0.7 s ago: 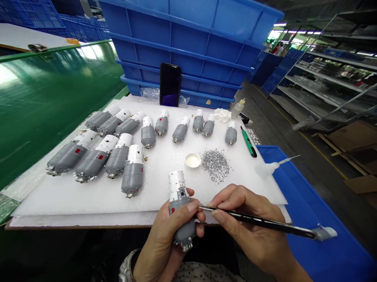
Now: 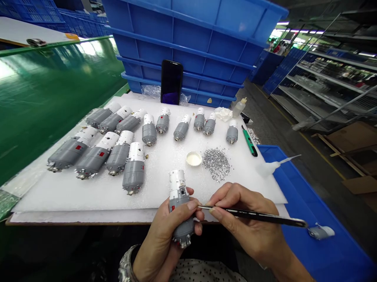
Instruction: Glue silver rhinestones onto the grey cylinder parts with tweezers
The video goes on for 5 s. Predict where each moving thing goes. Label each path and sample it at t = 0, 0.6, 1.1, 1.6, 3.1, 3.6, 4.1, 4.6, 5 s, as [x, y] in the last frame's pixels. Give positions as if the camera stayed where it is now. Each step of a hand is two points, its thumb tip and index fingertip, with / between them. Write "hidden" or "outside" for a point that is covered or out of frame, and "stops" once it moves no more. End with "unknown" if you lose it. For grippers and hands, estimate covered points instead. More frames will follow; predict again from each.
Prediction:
grey and white cylinder part: [181, 208] [177, 214] [178, 220] [182, 220] [193, 223] [191, 221] [179, 218] [175, 216] [172, 210]
black tweezers: [252, 215] [239, 171] [209, 155] [246, 180] [251, 211] [247, 211] [242, 177] [234, 178] [240, 192]
left hand: [197, 198]/[194, 192] [188, 198]/[191, 194] [186, 207]/[194, 210] [176, 205]/[190, 196] [191, 212]/[197, 196] [192, 215]/[193, 199] [189, 207]/[188, 194] [194, 204]/[186, 197] [191, 195]/[182, 190]
right hand: [212, 210]/[222, 218] [210, 166]/[216, 174] [193, 156]/[198, 162] [210, 172]/[219, 183] [211, 193]/[215, 205] [210, 194]/[213, 203] [220, 168]/[224, 174] [212, 170]/[214, 173] [216, 180]/[218, 185]

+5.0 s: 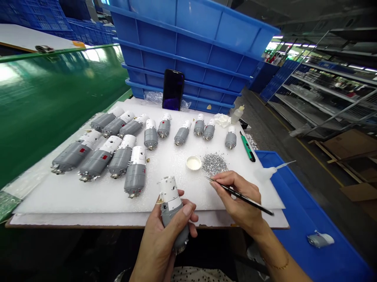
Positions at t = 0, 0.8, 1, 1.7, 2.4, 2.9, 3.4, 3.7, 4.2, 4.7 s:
grey and white cylinder part: [173, 213] [179, 208] [177, 211] [174, 217] [191, 222] [192, 223] [187, 220] [188, 220] [177, 219] [179, 218]
black tweezers: [239, 196] [248, 216] [233, 167] [211, 154] [247, 200] [244, 199] [242, 205] [241, 205] [254, 200] [248, 198]
left hand: [192, 198]/[182, 194] [193, 192]/[189, 189] [188, 195]/[193, 203] [174, 206]/[186, 201] [194, 213]/[196, 201] [197, 216]/[194, 204] [201, 215]/[193, 204] [202, 215]/[193, 202] [194, 210]/[184, 201] [198, 207]/[189, 203]
right hand: [215, 184]/[218, 188] [212, 199]/[216, 206] [206, 167]/[214, 176] [193, 156]/[201, 161] [214, 188]/[217, 199] [211, 188]/[215, 199] [208, 191]/[211, 202] [207, 191]/[212, 202] [229, 189]/[233, 195] [225, 188]/[228, 194]

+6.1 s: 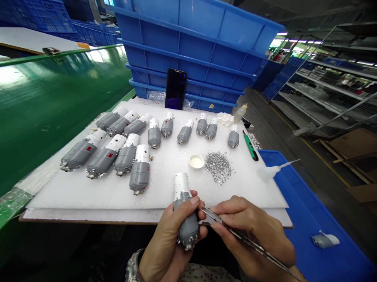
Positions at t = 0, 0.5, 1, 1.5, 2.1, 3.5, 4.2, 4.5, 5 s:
grey and white cylinder part: [185, 211] [185, 212] [182, 212] [181, 213] [182, 215] [175, 203] [175, 205] [176, 216] [179, 222]
black tweezers: [247, 241] [244, 244] [249, 241] [255, 229] [223, 158] [244, 214] [239, 204] [225, 162] [207, 153]
left hand: [199, 196]/[198, 195] [198, 199]/[195, 195] [199, 198]/[195, 196] [197, 200]/[193, 195] [190, 199]/[196, 200] [190, 192]/[187, 190] [187, 193]/[188, 190] [187, 202]/[189, 199] [192, 211]/[193, 207]
right hand: [218, 223]/[219, 228] [219, 223]/[213, 229] [219, 222]/[216, 231] [215, 217]/[219, 223] [202, 158]/[209, 165] [204, 206]/[209, 213] [206, 199]/[213, 205] [201, 164]/[209, 171] [196, 157]/[202, 161]

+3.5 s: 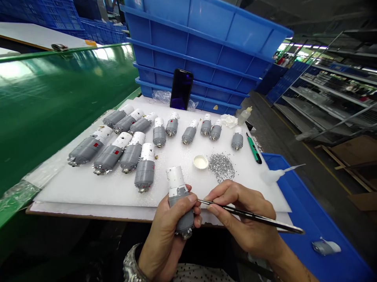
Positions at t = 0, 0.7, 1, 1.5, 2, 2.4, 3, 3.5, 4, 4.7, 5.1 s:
grey and white cylinder part: [180, 202] [180, 204] [181, 215] [184, 221] [184, 220] [181, 212] [182, 214] [184, 217] [186, 217] [200, 224] [200, 224]
black tweezers: [250, 215] [246, 205] [231, 164] [212, 153] [240, 158] [255, 191] [263, 210] [267, 224] [269, 226] [265, 214] [263, 213]
left hand: [196, 191]/[192, 189] [193, 192]/[193, 190] [192, 201]/[193, 199] [197, 211]/[196, 206] [189, 209]/[196, 203] [191, 199]/[193, 195] [198, 199]/[196, 197] [198, 204]/[198, 199] [199, 205]/[200, 199] [203, 216]/[211, 204] [206, 216]/[211, 204]
right hand: [210, 206]/[215, 212] [212, 199]/[219, 206] [206, 165]/[214, 172] [200, 157]/[206, 162] [209, 158]/[220, 167] [221, 193]/[234, 202] [219, 206]/[230, 220] [217, 215]/[227, 227] [220, 216]/[230, 228] [223, 195]/[228, 206] [221, 195]/[226, 207]

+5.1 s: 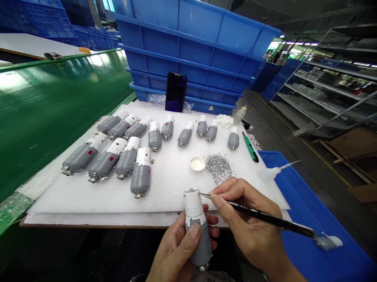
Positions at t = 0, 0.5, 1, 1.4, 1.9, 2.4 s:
grey and white cylinder part: [197, 228] [194, 225] [193, 223] [193, 224] [196, 245] [198, 247]
black tweezers: [258, 214] [259, 218] [259, 220] [254, 215] [267, 229] [264, 231]
left hand: [202, 219]/[208, 206] [201, 220]/[204, 205] [209, 222]/[203, 205] [204, 221]/[202, 205] [194, 221]/[224, 234] [198, 227]/[226, 241]
right hand: [216, 198]/[221, 209] [216, 201]/[220, 213] [216, 201]/[220, 215] [213, 200]/[218, 210] [222, 212]/[232, 218] [221, 216]/[229, 219]

